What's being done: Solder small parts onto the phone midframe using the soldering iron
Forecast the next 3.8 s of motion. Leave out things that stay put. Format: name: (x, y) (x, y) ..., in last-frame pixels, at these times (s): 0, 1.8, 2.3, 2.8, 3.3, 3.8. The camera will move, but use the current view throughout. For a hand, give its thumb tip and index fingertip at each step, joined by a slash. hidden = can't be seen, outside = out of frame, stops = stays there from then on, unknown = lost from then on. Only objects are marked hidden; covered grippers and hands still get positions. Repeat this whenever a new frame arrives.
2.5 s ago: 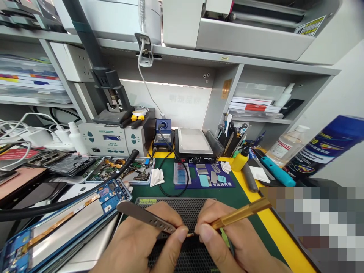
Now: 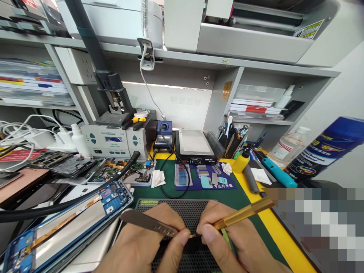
silver perforated tweezers: hidden (154, 219) (146, 198) (139, 177) (161, 183) hidden
gold-handled craft knife: (237, 217) (241, 206) (243, 221) (247, 237) (294, 183) (277, 192)
black phone midframe with screen: (192, 244) (193, 243) (191, 242) (182, 263) (229, 186) (217, 236)
right hand: (207, 228)/(201, 237) (211, 219)/(204, 227) (211, 220)/(205, 222) (220, 263)/(220, 258) (251, 179)/(247, 186) (243, 191)/(235, 190)

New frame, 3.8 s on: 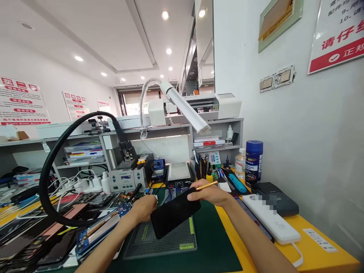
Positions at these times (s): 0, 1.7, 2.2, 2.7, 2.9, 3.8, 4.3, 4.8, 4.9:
gold-handled craft knife: (205, 186) (173, 209) (164, 212) (169, 206) (168, 210) (176, 209) (179, 204) stops
black phone midframe with screen: (176, 213) (156, 216) (156, 212) (155, 210) (155, 205) (157, 205) stops
left hand: (165, 202)/(165, 195) (154, 188)/(163, 198) (155, 187)/(164, 197) (152, 188)/(158, 197) (153, 188)/(160, 191) (159, 193)/(160, 185) stops
right hand: (187, 188)/(186, 189) (163, 197)/(162, 195) (163, 207)/(158, 206) (164, 198)/(158, 195) (157, 208)/(155, 201) (163, 201)/(159, 202) (164, 200)/(157, 201) (166, 200)/(160, 206) (165, 200)/(160, 206)

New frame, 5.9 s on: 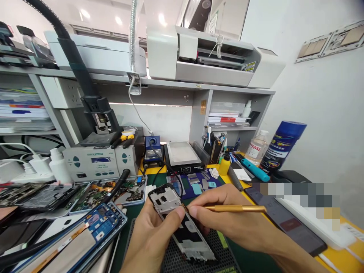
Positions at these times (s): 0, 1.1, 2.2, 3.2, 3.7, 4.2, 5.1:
gold-handled craft knife: (227, 209) (232, 210) (235, 215) (236, 216) (235, 213) (226, 238) (214, 243)
black phone midframe with screen: (182, 224) (183, 228) (183, 229) (185, 231) (187, 230) (179, 212) (180, 207)
left hand: (189, 199)/(171, 180) (194, 203)/(176, 187) (195, 205)/(176, 184) (197, 207)/(180, 186) (198, 209)/(187, 198) (175, 201)/(173, 194) (178, 209)/(174, 187)
right hand: (189, 209)/(187, 225) (191, 207)/(192, 225) (194, 211)/(195, 229) (196, 217)/(193, 231) (194, 215)/(189, 228) (193, 220)/(184, 218) (199, 211)/(187, 208)

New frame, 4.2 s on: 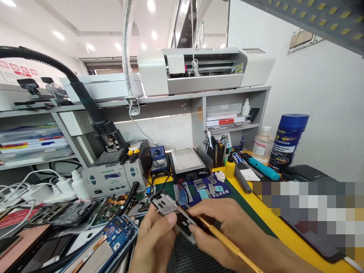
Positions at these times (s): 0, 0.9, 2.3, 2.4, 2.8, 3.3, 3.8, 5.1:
gold-handled craft knife: (226, 243) (213, 247) (216, 244) (225, 238) (249, 214) (250, 221) (252, 223) (242, 210)
black phone midframe with screen: (181, 220) (181, 214) (185, 211) (185, 209) (187, 214) (190, 217) (191, 217) (195, 222)
left hand: (175, 210)/(175, 202) (178, 217)/(176, 196) (175, 209)/(168, 207) (173, 207)/(168, 206) (177, 207)/(170, 205) (182, 208)/(173, 208) (181, 208)/(174, 209) (184, 215)/(177, 209)
right hand: (195, 226)/(186, 225) (199, 217)/(186, 215) (209, 224)/(194, 223) (212, 229)/(199, 225) (206, 212)/(205, 219) (205, 217)/(203, 228) (204, 220)/(205, 231) (203, 218)/(214, 229)

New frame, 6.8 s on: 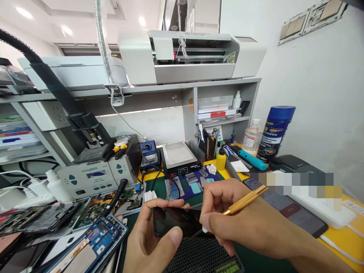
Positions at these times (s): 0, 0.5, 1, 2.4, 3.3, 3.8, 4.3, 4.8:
gold-handled craft knife: (236, 207) (236, 207) (237, 203) (235, 203) (227, 228) (219, 204) (234, 220) (215, 272)
black phone midframe with screen: hidden hidden hidden (186, 221) (179, 209) (188, 223) (178, 244) (183, 246)
right hand: (200, 225)/(209, 225) (201, 224)/(209, 224) (201, 217)/(209, 220) (201, 214)/(208, 217) (187, 213)/(179, 207) (192, 213)/(192, 219) (197, 209)/(184, 196) (204, 256)/(197, 271)

